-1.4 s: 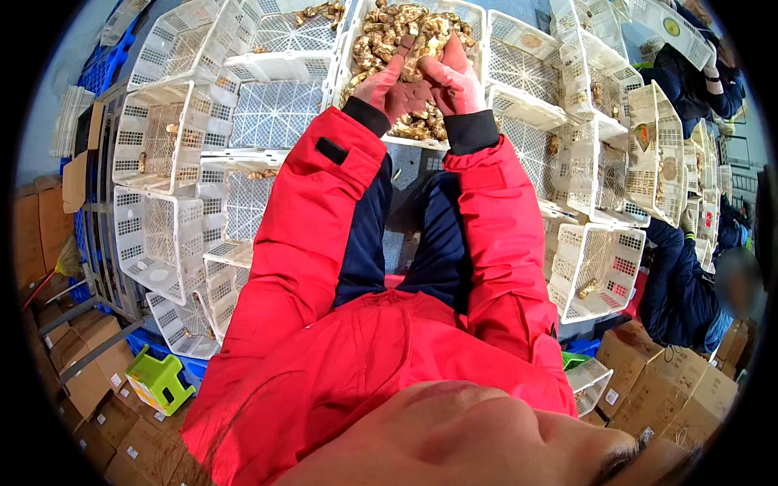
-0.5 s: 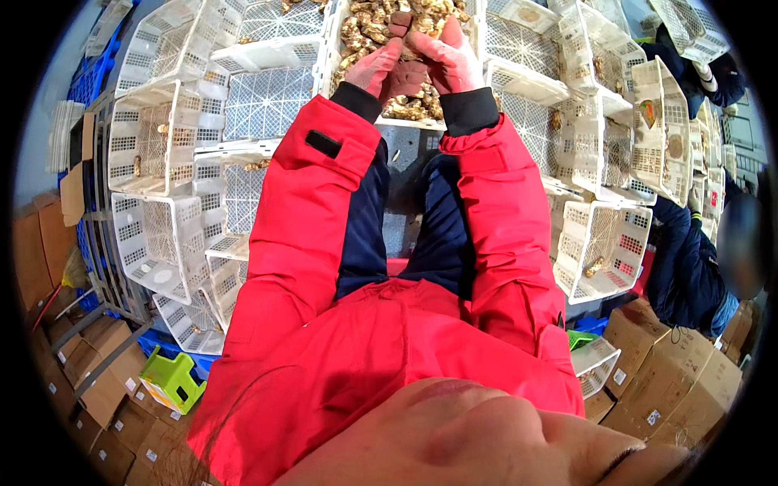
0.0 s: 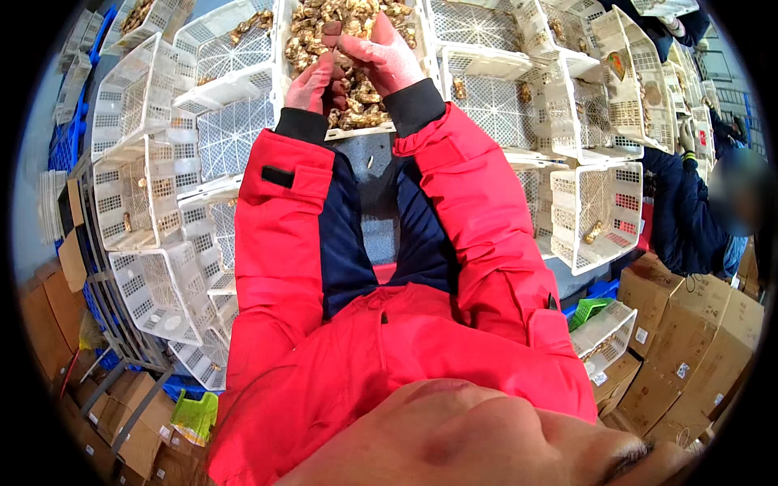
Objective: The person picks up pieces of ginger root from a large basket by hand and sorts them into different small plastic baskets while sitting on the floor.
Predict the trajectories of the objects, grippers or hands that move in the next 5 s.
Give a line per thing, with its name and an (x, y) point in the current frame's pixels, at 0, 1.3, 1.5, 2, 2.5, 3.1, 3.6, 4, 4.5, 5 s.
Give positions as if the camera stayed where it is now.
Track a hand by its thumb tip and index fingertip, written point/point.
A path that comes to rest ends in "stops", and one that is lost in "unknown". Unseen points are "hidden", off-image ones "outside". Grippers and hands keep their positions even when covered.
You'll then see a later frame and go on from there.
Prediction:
pale knobby ginger piece: (344, 55) (359, 50) (368, 42) (332, 45) (306, 46) (472, 49) (514, 175) (515, 186) (480, 126) (481, 97)
left hand: (322, 63)/(333, 63) (320, 61)/(324, 56) (326, 62)/(332, 58) (339, 62)/(340, 55) (317, 68)/(300, 57) (327, 67)/(325, 62) (330, 66)/(333, 64) (336, 64)/(339, 64) (328, 76)/(329, 76) (321, 77)/(318, 78)
right hand: (356, 40)/outside (367, 30)/(377, 1) (384, 27)/(367, 17) (370, 31)/(364, 24) (319, 59)/(326, 37) (485, 61)/(483, 31) (513, 182)/(509, 171) (513, 187)/(511, 177) (472, 126)/(478, 121) (450, 130)/(458, 133)

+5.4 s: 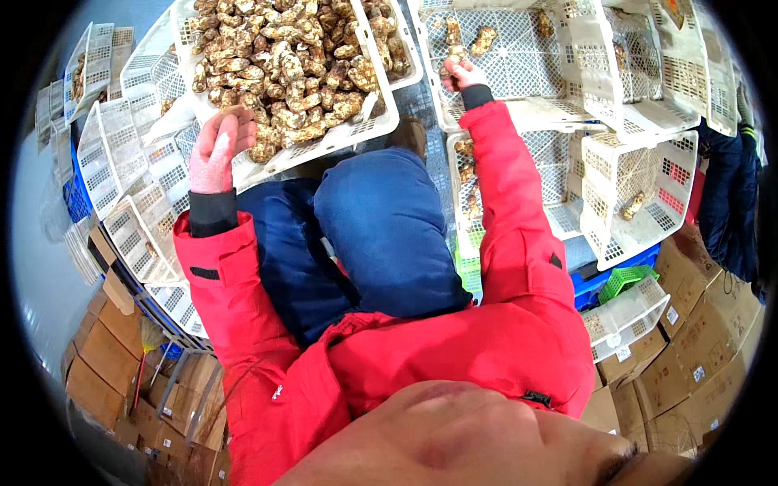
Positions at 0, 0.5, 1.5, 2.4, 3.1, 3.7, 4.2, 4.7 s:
long tan ginger piece: (455, 43) (494, 107) (284, 47) (192, 138) (198, 140) (203, 138) (214, 110) (200, 117)
left hand: (226, 125)/(236, 109) (232, 130)/(242, 115) (211, 120)/(221, 103) (205, 132)/(215, 116) (213, 130)/(231, 105) (226, 118)/(241, 100) (224, 115)/(238, 88) (223, 122)/(246, 89)
right hand: (452, 66)/(453, 66) (491, 113)/(476, 95) (301, 46)/(317, 33) (199, 102)/(201, 82) (194, 105)/(195, 86) (191, 111)/(194, 88) (249, 44)/(253, 46) (233, 74)/(233, 54)

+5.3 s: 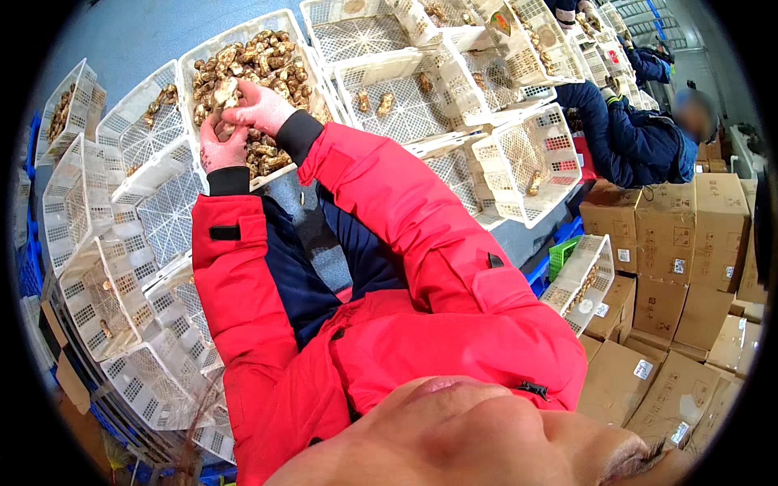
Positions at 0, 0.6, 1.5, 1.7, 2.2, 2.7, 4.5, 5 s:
long tan ginger piece: (225, 102) (249, 91) (234, 97) (218, 96) (205, 118) (207, 115) hidden hidden
left hand: (243, 121)/(219, 110) (234, 109)/(242, 108) (215, 114)/(218, 109) (210, 116)/(221, 111) (195, 125)/(222, 118) (190, 125)/(221, 117) (193, 371)/(197, 357) (196, 138)/(208, 127)
right hand: (229, 111)/(228, 82) (249, 87)/(244, 74) (256, 99)/(253, 96) (254, 106)/(249, 104) (255, 110)/(252, 108) (257, 117)/(257, 115) (268, 85)/(267, 82) (291, 69)/(292, 59)

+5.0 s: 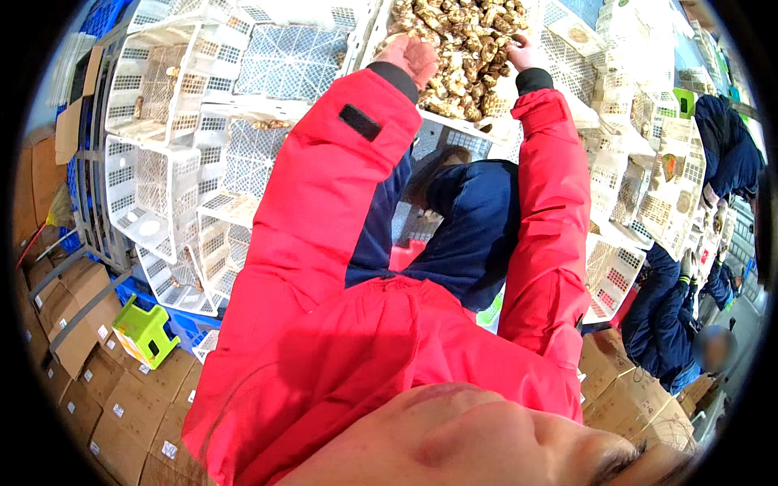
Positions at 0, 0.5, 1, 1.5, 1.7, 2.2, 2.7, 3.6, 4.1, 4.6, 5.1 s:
small whitish ginger piece: hidden (512, 26) (454, 22) (463, 29) (450, 31) (462, 29) (424, 9) hidden hidden hidden hidden
brown mottled ginger piece: hidden hidden hidden hidden hidden hidden hidden (477, 45) (463, 36) (473, 40) (479, 20)
left hand: (404, 21)/(424, 24) (411, 13)/(426, 20) (438, 16)/(451, 14) (460, 31)/(456, 22) (462, 42)/(452, 15) (461, 44)/(456, 16) (415, 13)/(412, 8) (437, 16)/(443, 16) (448, 14)/(457, 21) (477, 39)/(480, 42) (471, 35)/(462, 10)
right hand: (511, 43)/(517, 36) (498, 29)/(501, 21) (484, 34)/(489, 14) (491, 27)/(480, 13) (478, 27)/(466, 15) (490, 28)/(475, 21) (503, 27)/(489, 22) (474, 44)/(484, 42) (491, 50)/(493, 41) (499, 30)/(486, 13) (498, 28)/(506, 8)

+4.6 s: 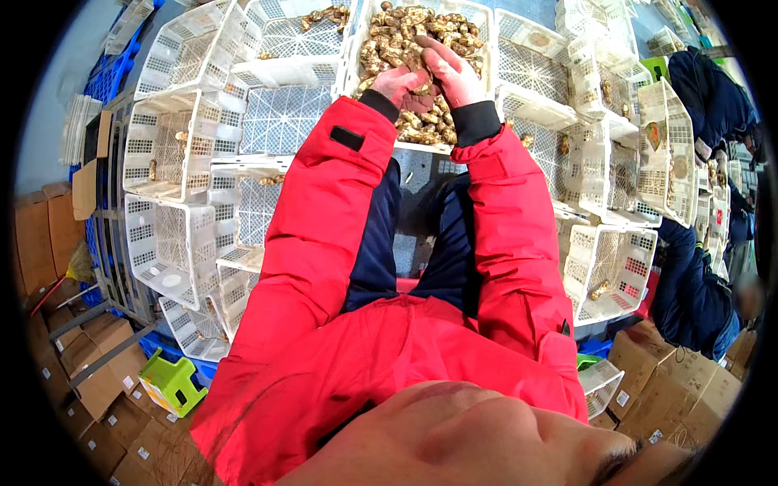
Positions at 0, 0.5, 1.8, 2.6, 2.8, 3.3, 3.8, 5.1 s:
brown mottled ginger piece: (419, 69) (421, 51) (409, 50) (425, 55) (427, 57) (427, 57) (425, 60) (415, 56)
left hand: (422, 67)/(429, 69) (419, 66)/(407, 46) (392, 59)/(383, 52) (408, 65)/(406, 55) (417, 68)/(417, 64) (417, 69)/(415, 66) (417, 73)/(417, 69) (400, 59)/(396, 55)
right hand: (435, 53)/(425, 42) (434, 52)/(442, 32) (438, 57)/(433, 47) (447, 51)/(450, 34) (447, 53)/(451, 37) (452, 52)/(449, 45) (445, 56)/(449, 49) (436, 55)/(436, 54)

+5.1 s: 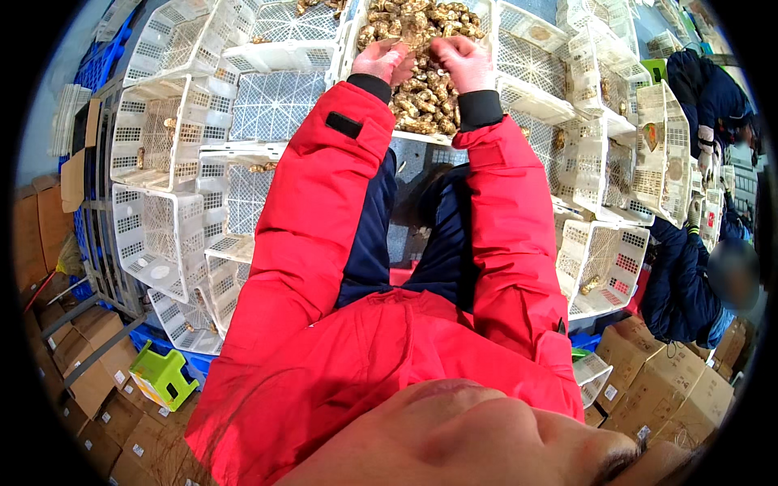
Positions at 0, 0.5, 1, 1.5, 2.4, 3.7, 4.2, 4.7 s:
brown mottled ginger piece: (417, 44) (439, 44) (439, 46) (436, 64) (418, 52) (456, 22) (486, 29) (492, 14)
left hand: (402, 45)/(397, 42) (409, 44)/(439, 55) (418, 46)/(428, 65) (437, 70)/(434, 67) (406, 48)/(413, 46) (383, 43)/(385, 39) (391, 41)/(393, 39) (378, 37)/(377, 33)
right hand: (439, 44)/(439, 43) (476, 31)/(456, 19) (470, 33)/(459, 29) (443, 46)/(441, 44) (464, 35)/(450, 27) (455, 28)/(458, 16) (469, 30)/(477, 21) (472, 24)/(479, 8)

